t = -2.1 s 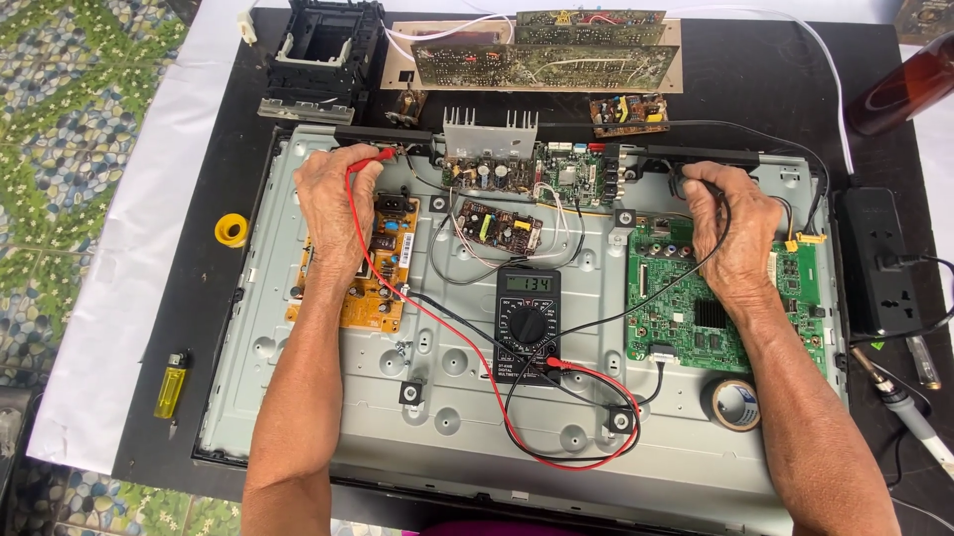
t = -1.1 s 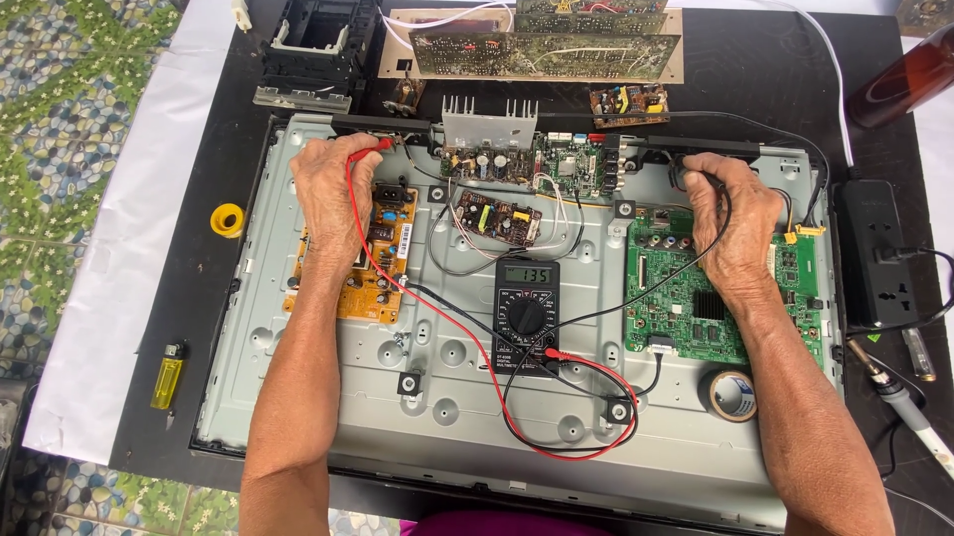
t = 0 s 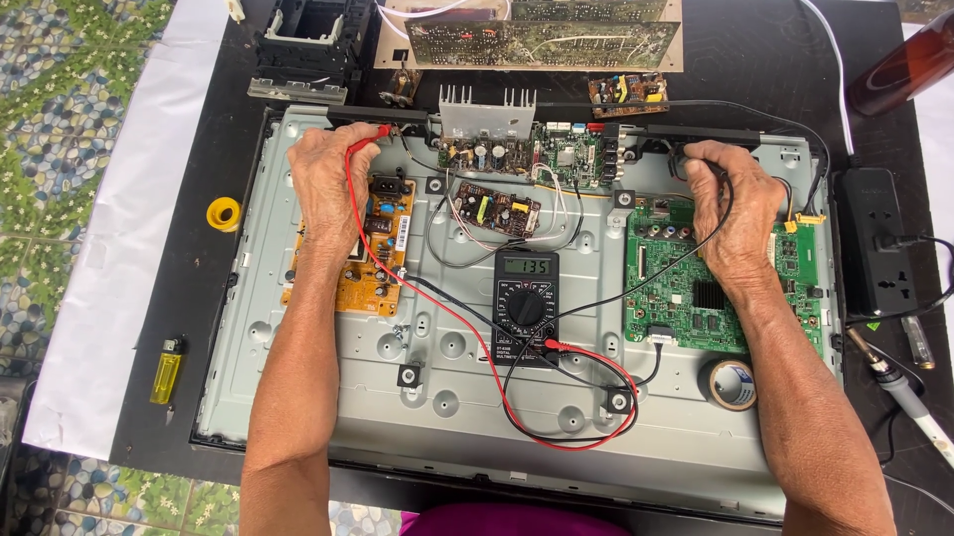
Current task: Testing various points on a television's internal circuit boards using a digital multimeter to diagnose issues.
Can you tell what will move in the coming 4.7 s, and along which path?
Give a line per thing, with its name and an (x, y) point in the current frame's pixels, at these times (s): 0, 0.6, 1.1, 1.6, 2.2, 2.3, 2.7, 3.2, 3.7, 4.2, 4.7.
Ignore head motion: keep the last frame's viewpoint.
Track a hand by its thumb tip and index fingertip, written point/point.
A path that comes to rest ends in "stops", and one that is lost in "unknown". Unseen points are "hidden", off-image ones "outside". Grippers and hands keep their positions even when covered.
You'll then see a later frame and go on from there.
black test probe with lead: (707, 164) (711, 161) (733, 161) (720, 161) (712, 162) (714, 163) (726, 164) (718, 162) stops
left hand: (375, 147)/(375, 130) (391, 140)/(394, 128) (396, 144)/(394, 129) (389, 144)/(389, 130) stops
right hand: (689, 163)/(693, 151) (694, 153)/(692, 146) (712, 144)/(703, 141) (703, 148)/(698, 144) (690, 158)/(695, 149) (693, 159)/(696, 150) (706, 148)/(700, 145) (700, 149)/(696, 145) (694, 159)/(698, 149) stops

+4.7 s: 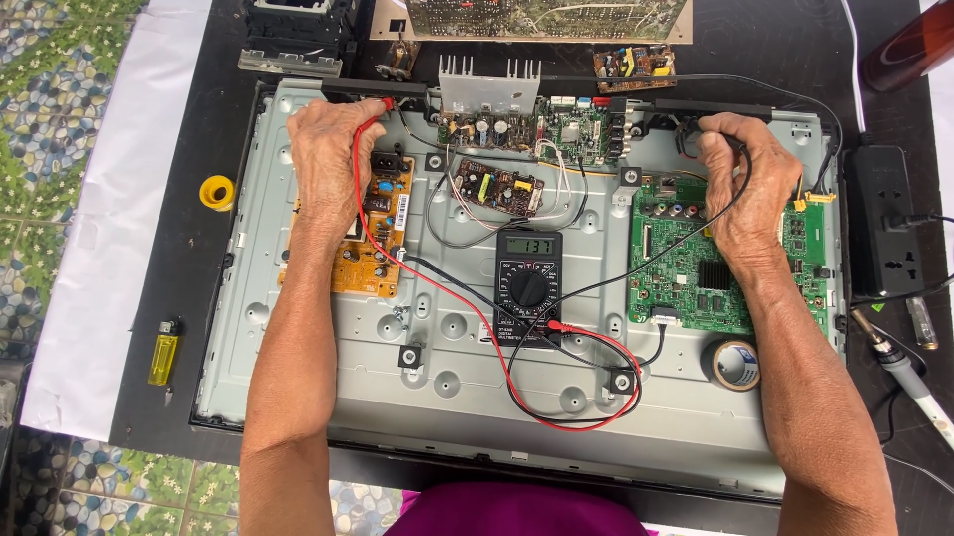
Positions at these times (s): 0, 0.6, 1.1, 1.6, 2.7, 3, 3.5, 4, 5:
red test probe with lead: (380, 106) (379, 105) (379, 105) (378, 105) (381, 105) (382, 105) (386, 108) (388, 107) (385, 244)
black test probe with lead: (727, 138) (730, 139) (722, 140) (735, 137) (731, 140) (731, 139) (730, 139) (728, 141) (751, 225)
left hand: (385, 125)/(387, 106) (385, 123)/(385, 105) (386, 123)/(388, 104) (384, 123)/(385, 103) (387, 124)/(388, 105) (388, 124)/(391, 104) (391, 129)/(394, 110) (391, 125)/(394, 109) (387, 278)/(380, 259)
right hand: (705, 135)/(708, 125) (708, 132)/(709, 125) (705, 135)/(706, 125) (712, 131)/(714, 123) (712, 132)/(713, 127) (712, 132)/(712, 126) (711, 130)/(712, 125) (709, 135)/(708, 127) (760, 231)/(753, 212)

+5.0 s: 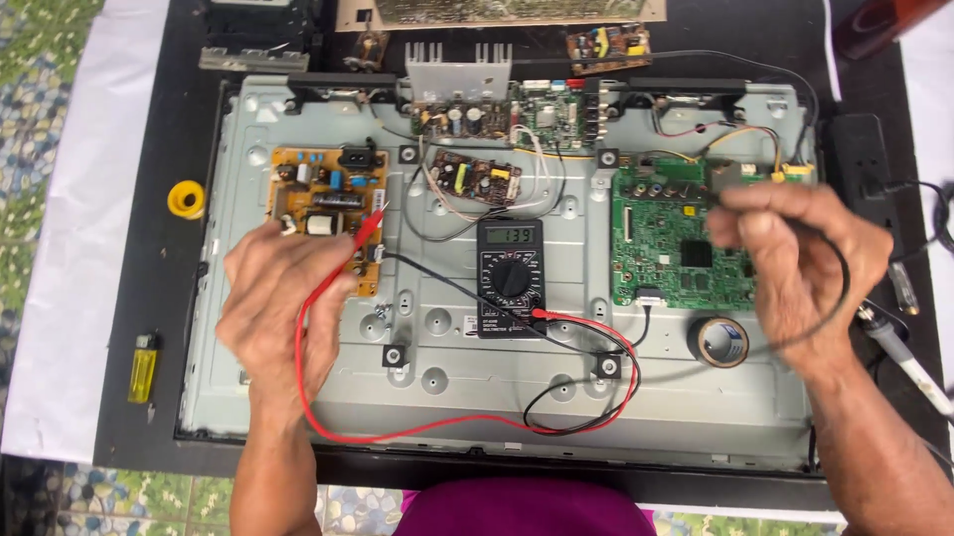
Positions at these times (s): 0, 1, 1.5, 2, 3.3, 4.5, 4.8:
red test probe with lead: (362, 234) (367, 256) (360, 260) (353, 269) (379, 273) stops
black test probe with lead: (738, 205) (686, 347) (687, 349) (689, 345) (691, 346) stops
left hand: (365, 269)/(358, 249) (361, 291)/(352, 277) (347, 290)/(341, 283) (350, 290)/(341, 285) (391, 287)/(383, 280) (394, 289)/(390, 287) (391, 287)/(389, 286)
right hand: (747, 211)/(739, 193) (683, 366)/(690, 358) (688, 367)/(694, 359) (696, 355)/(696, 352) (695, 352)/(698, 349) (681, 352)/(701, 353) (681, 350)/(703, 352)

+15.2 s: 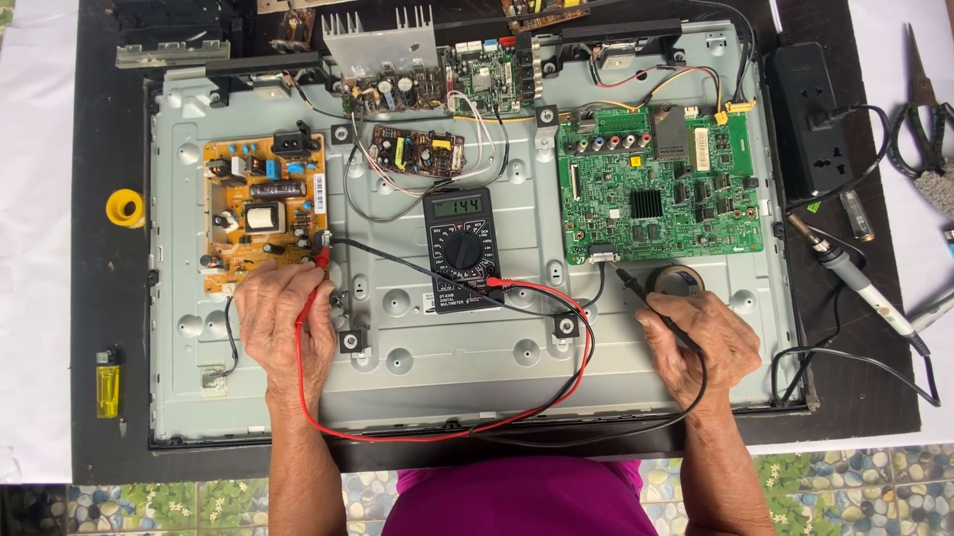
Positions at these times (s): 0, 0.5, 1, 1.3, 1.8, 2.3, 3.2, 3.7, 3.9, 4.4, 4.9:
red test probe with lead: (320, 264) (330, 323) (518, 424) (619, 335) (872, 355) (883, 205) (486, 275) (477, 223) (482, 219) (482, 220) (485, 207)
black test probe with lead: (653, 305) (625, 344) (527, 426) (615, 361) (882, 369) (722, 335) (490, 284) (476, 217) (484, 214) stops
left hand: (332, 280)/(325, 272) (348, 354)/(345, 353) (513, 487)/(509, 484) (454, 445)/(504, 503) (498, 532)/(509, 508) (469, 483)/(470, 472) (418, 309)/(422, 311) (452, 302)/(421, 281) (468, 324)/(426, 267) (455, 301)/(436, 279) (454, 304)/(433, 293)
right hand: (635, 304)/(644, 296) (609, 365)/(616, 347) (517, 429)/(495, 418) (619, 312)/(623, 306) (867, 276)/(841, 311) (864, 145)/(851, 133) (502, 298)/(506, 275) (468, 241)/(492, 192) (459, 245)/(492, 197) (460, 243)/(472, 182) (470, 233)/(463, 179)

